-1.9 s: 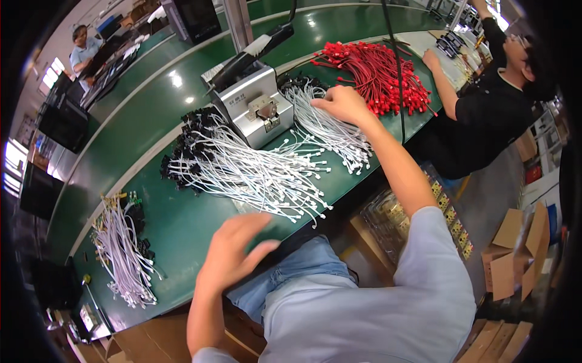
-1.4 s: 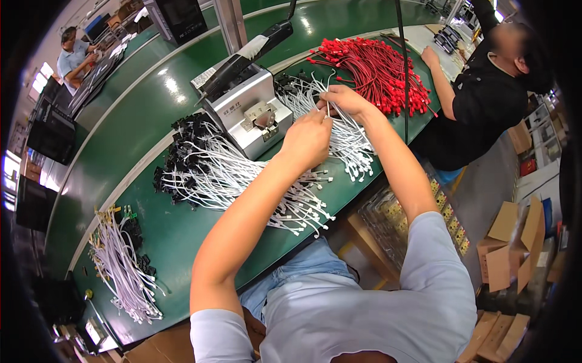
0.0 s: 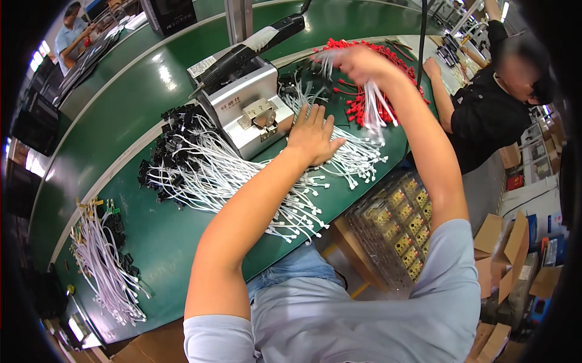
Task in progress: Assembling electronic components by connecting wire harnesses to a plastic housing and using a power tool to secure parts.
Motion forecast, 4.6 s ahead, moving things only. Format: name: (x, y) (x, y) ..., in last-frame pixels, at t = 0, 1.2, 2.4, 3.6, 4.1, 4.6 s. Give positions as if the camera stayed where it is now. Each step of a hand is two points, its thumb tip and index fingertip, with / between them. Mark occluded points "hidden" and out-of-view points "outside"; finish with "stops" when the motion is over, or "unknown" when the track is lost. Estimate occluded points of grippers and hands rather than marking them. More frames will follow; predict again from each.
small bunch of white wires with black switches: (368, 89) (287, 279) (252, 302) (168, 286) (167, 291) (148, 308)
left hand: (342, 139)/(329, 114) (279, 272)/(278, 284) (306, 305)/(306, 291) (173, 298)/(164, 302) (161, 302)/(151, 296) (207, 276)/(185, 259)
right hand: (339, 66)/(330, 67) (272, 219)/(267, 217) (265, 241)/(255, 226) (255, 291)/(241, 278) (206, 287)/(181, 246) (194, 257)/(181, 238)

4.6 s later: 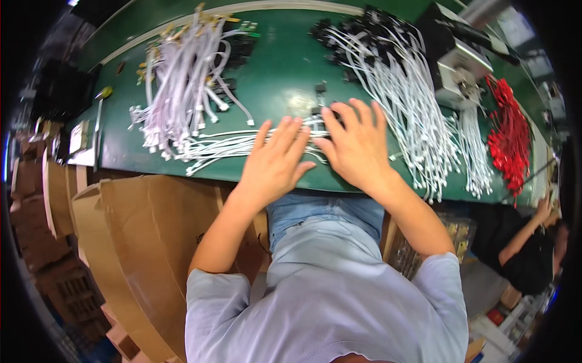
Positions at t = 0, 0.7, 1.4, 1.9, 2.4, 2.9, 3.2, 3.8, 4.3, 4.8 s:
bundle of flat white cables with circuit boards: (182, 83) (176, 89) (177, 90) (174, 88) (175, 87) (176, 83) (177, 80) (178, 79) (167, 80) (178, 73)
left hand: (308, 163)/(304, 130) (320, 161)/(315, 131) (230, 112)/(215, 110) (216, 112)/(211, 111) (228, 106)/(219, 105) (173, 104)/(172, 105) (170, 106)/(170, 106) (209, 92)/(208, 89) (212, 88)/(194, 72) (197, 81)/(195, 74)
right hand: (321, 135)/(325, 108) (192, 97)/(189, 95) (253, 83)/(257, 76) (237, 100)/(235, 91) (243, 89)/(237, 83) (213, 118)/(209, 96) (219, 107)/(217, 95) (248, 50)/(239, 44) (214, 48)/(211, 49) (245, 20)/(245, 15)

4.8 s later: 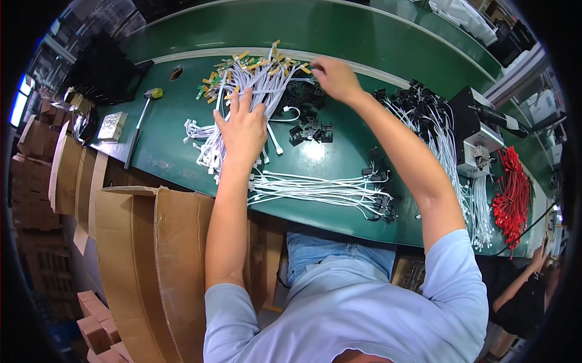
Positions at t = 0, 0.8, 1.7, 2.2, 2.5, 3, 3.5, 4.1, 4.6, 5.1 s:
bundle of flat white cables with circuit boards: (244, 104) (245, 105) (241, 103) (239, 103) (240, 99) (236, 98) (231, 100) (229, 104) stops
left hand: (260, 118)/(259, 110) (252, 125)/(266, 111) (253, 131)/(265, 111) (256, 129)/(263, 118) (251, 128)/(259, 111) (244, 125)/(249, 103) (240, 127)/(241, 105) (236, 129)/(235, 107) (234, 126)/(231, 103) (234, 125)/(231, 102)
right hand: (311, 72)/(311, 67) (293, 75)/(293, 67) (285, 75)/(279, 63) (291, 66)/(296, 56) (292, 99)/(286, 91) (271, 92)/(257, 91) (258, 95)/(251, 96) (265, 100)/(258, 105) (251, 135)/(251, 116) (254, 132)/(251, 111)

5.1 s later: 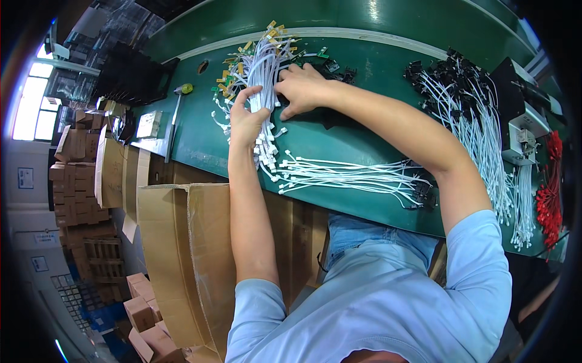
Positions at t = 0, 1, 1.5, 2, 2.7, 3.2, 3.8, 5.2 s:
bundle of flat white cables with circuit boards: (259, 93) (251, 91) (249, 87) (231, 93) (223, 96) (221, 96) (218, 97) (228, 94)
left hand: (266, 110)/(260, 87) (266, 109)/(252, 90) (263, 109)/(243, 92) (245, 111)/(222, 100) (240, 110)/(217, 100) (239, 109)/(216, 100) (235, 115)/(212, 108) (248, 109)/(230, 94)
right hand: (287, 115)/(283, 93) (303, 102)/(301, 88) (288, 68)/(282, 69) (282, 62)/(276, 62) (247, 99)/(249, 80) (271, 56)/(274, 51) (250, 43)/(251, 39) (312, 63)/(308, 61)

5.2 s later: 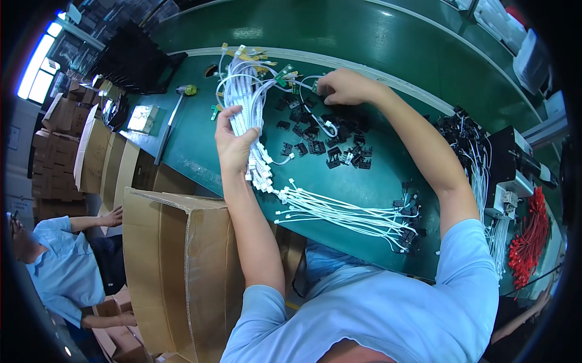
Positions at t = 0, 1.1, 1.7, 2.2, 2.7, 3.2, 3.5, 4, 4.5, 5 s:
bundle of flat white cables with circuit boards: (245, 111) (299, 116) (288, 125) (281, 151) (281, 151) (295, 122) stops
single flat white cable with circuit board: hidden (358, 99) (340, 35) (287, 44) (339, 60) hidden hidden hidden hidden hidden
left hand: (257, 128)/(241, 108) (292, 144)/(303, 122) (304, 144)/(307, 120) (315, 168)/(315, 153) (350, 75)/(306, 34) (285, 107)/(278, 93) (358, 188)/(357, 167) (368, 216)/(368, 192) (372, 232)/(377, 194) (359, 203)/(364, 192)
right hand: (329, 93)/(324, 89) (385, 105)/(387, 100) (374, 3)/(382, 9) (282, 29)/(295, 27) (379, 1)/(394, 1) (339, 83)/(346, 72) (360, 118)/(364, 103) (346, 81)/(347, 75) (381, 233)/(397, 196) (372, 179)/(379, 172)

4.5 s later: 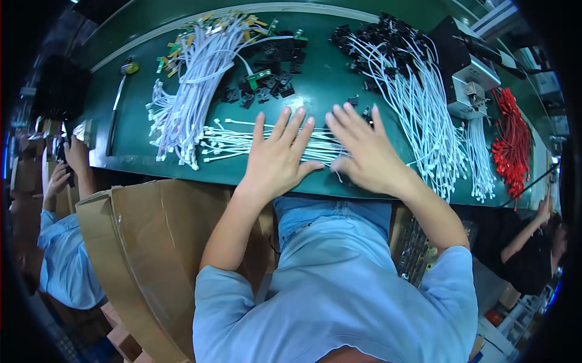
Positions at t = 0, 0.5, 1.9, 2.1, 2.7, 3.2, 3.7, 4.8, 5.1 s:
small black plastic housing: hidden (293, 97) (318, 71) (317, 73) (315, 80) (326, 78) (336, 90) (350, 115) (352, 113)
single white wire with black switch: hidden hidden hidden hidden hidden (335, 140) (329, 135) (329, 139) (342, 114)
left hand: (319, 163)/(308, 120) (287, 132)/(284, 116) (321, 76)/(318, 59) (325, 81)/(321, 65) (322, 86)/(314, 62) (329, 85)/(322, 57) (336, 100)/(328, 59) (345, 123)/(343, 72) (346, 121)/(358, 71)
right hand: (326, 160)/(331, 114) (296, 105)/(302, 95) (372, 96)/(368, 88) (346, 117)/(341, 108) (349, 132)/(344, 127) (369, 150)/(372, 142) (362, 120)/(365, 114) (364, 158)/(361, 123) (364, 155)/(361, 121)

